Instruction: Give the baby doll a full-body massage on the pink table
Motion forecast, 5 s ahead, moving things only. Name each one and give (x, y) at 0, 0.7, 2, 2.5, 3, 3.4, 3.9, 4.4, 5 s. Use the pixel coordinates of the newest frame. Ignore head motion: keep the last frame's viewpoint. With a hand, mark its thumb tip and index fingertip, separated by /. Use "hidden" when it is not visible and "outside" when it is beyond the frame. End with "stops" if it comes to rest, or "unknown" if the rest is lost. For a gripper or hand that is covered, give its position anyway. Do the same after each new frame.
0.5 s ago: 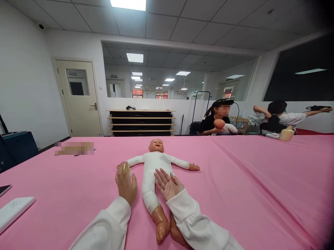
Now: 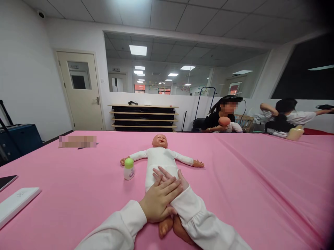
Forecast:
left hand: (179, 211)/(183, 187) (178, 204)/(184, 186) (175, 200)/(178, 183) (176, 200)/(180, 186) (175, 201)/(184, 188) (166, 191)/(173, 177) (163, 169)/(164, 156) unknown
right hand: (174, 169)/(163, 165) (179, 167)/(161, 165) (161, 177)/(161, 170) (162, 176)/(174, 174) (177, 174)/(167, 167) (174, 177)/(168, 165) (165, 170)/(160, 159) (160, 164)/(159, 149) (167, 159)/(164, 156)

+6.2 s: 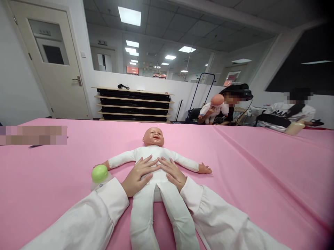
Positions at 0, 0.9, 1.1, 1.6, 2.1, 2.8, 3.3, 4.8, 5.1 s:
left hand: (153, 174)/(161, 165) (153, 174)/(157, 160) (152, 174)/(157, 160) (153, 173)/(158, 162) (150, 172)/(156, 169) (150, 170)/(153, 158) (152, 175)/(158, 172) (153, 175)/(160, 168) (154, 175)/(158, 161)

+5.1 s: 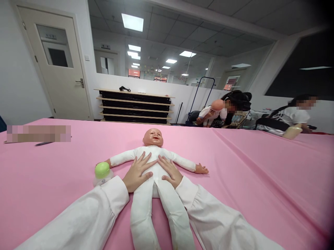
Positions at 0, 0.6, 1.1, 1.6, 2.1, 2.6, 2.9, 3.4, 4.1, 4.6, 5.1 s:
left hand: (153, 173)/(157, 160) (151, 172)/(155, 171) (152, 173)/(160, 165) (152, 175)/(160, 168) (152, 173)/(159, 167) (150, 168)/(154, 162) (153, 172)/(160, 165) (151, 170)/(155, 168) (155, 166)/(159, 158) (145, 154)/(146, 148) (129, 157)/(130, 151)
right hand: (160, 177)/(156, 159) (164, 174)/(159, 171) (163, 175)/(157, 164) (165, 175)/(158, 165) (166, 176)/(159, 167) (166, 171)/(160, 164) (165, 173)/(158, 164) (166, 171)/(161, 168) (162, 173)/(157, 158) (168, 160)/(167, 152) (179, 163)/(183, 157)

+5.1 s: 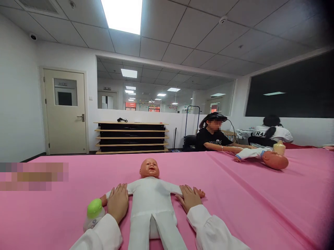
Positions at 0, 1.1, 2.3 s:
left hand: (125, 192)/(126, 185) (125, 191)/(125, 186) (146, 210)/(149, 195)
right hand: (176, 194)/(179, 187) (169, 191)/(171, 185) outside

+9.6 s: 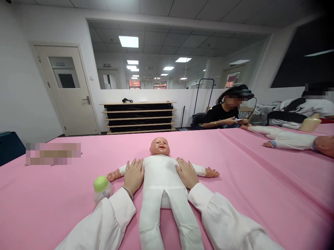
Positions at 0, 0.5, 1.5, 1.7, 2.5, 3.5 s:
left hand: (144, 166)/(144, 159) (149, 171)/(150, 157) (142, 170)/(144, 160) (138, 169)/(138, 159) (156, 176)/(159, 167) (135, 168)/(136, 160)
right hand: (176, 165)/(176, 159) (177, 166)/(171, 156) (177, 165)/(175, 160) (182, 162)/(184, 156) (169, 173)/(161, 165) (188, 163)/(190, 167)

